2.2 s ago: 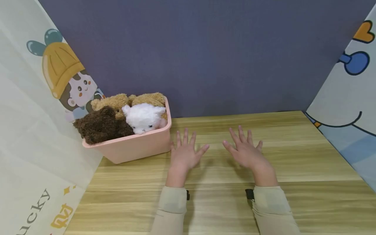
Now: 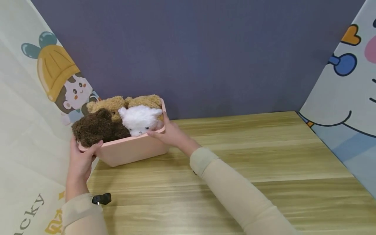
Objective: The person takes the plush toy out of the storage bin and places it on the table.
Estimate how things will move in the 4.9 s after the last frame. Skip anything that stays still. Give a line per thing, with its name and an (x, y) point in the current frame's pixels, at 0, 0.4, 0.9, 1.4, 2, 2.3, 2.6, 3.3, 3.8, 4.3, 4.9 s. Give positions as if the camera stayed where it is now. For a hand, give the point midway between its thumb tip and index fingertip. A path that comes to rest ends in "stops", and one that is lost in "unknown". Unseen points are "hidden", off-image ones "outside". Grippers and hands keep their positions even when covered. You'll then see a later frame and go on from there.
pink storage bin: (128, 141) (131, 141) (142, 143) (151, 143) (151, 143) (152, 142) (146, 144) stops
white teddy bear: (140, 122) (140, 122) (140, 122) (140, 122) (140, 122) (161, 129) (153, 128) (152, 126) (154, 123) (158, 119) (181, 94)
left hand: (87, 135) (91, 137) (105, 136) (113, 135) (113, 136) (114, 135) (108, 136) stops
right hand: (157, 120) (160, 121) (171, 124) (181, 124) (178, 116) (163, 115) (154, 118) (153, 113) (155, 107) (160, 95) (195, 64)

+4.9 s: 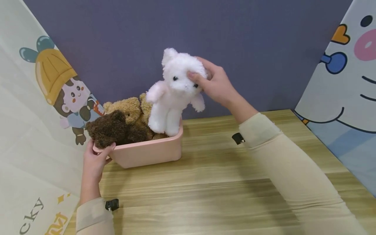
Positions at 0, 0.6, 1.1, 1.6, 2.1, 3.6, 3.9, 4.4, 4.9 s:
white teddy bear: (176, 92) (207, 84) (217, 98) (211, 107) (214, 110) (217, 108) stops
right hand: (190, 65) (222, 53) (221, 75) (217, 92) (221, 98) (215, 80) (197, 75) unknown

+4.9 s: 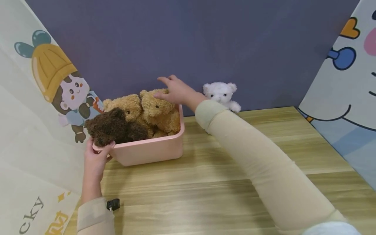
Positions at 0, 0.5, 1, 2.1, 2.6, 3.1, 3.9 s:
tan teddy bear: (161, 114) (160, 114) (159, 115) (159, 116) (159, 118) (160, 112) (161, 104)
right hand: (156, 86) (154, 96) (154, 99) (155, 98) (153, 102) (155, 92) (158, 78)

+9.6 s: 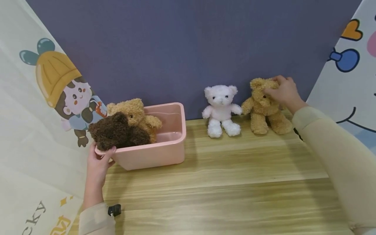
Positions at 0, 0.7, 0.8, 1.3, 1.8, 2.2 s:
right hand: (273, 82) (264, 86) (264, 85) (264, 84) (263, 74) (244, 52)

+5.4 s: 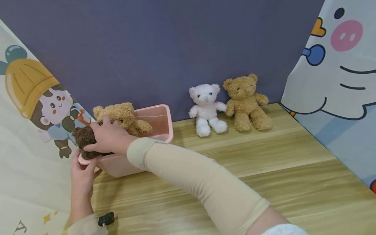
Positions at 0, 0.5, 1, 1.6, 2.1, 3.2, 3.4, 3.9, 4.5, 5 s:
dark brown teddy bear: (89, 142) (92, 141) (100, 133) (112, 108) (145, 82) (210, 111) (216, 114) (221, 114) (218, 130) (216, 134)
right hand: (86, 137) (88, 129) (89, 114) (102, 76) (158, 50) (240, 95) (245, 99) (238, 99) (219, 106) (218, 108)

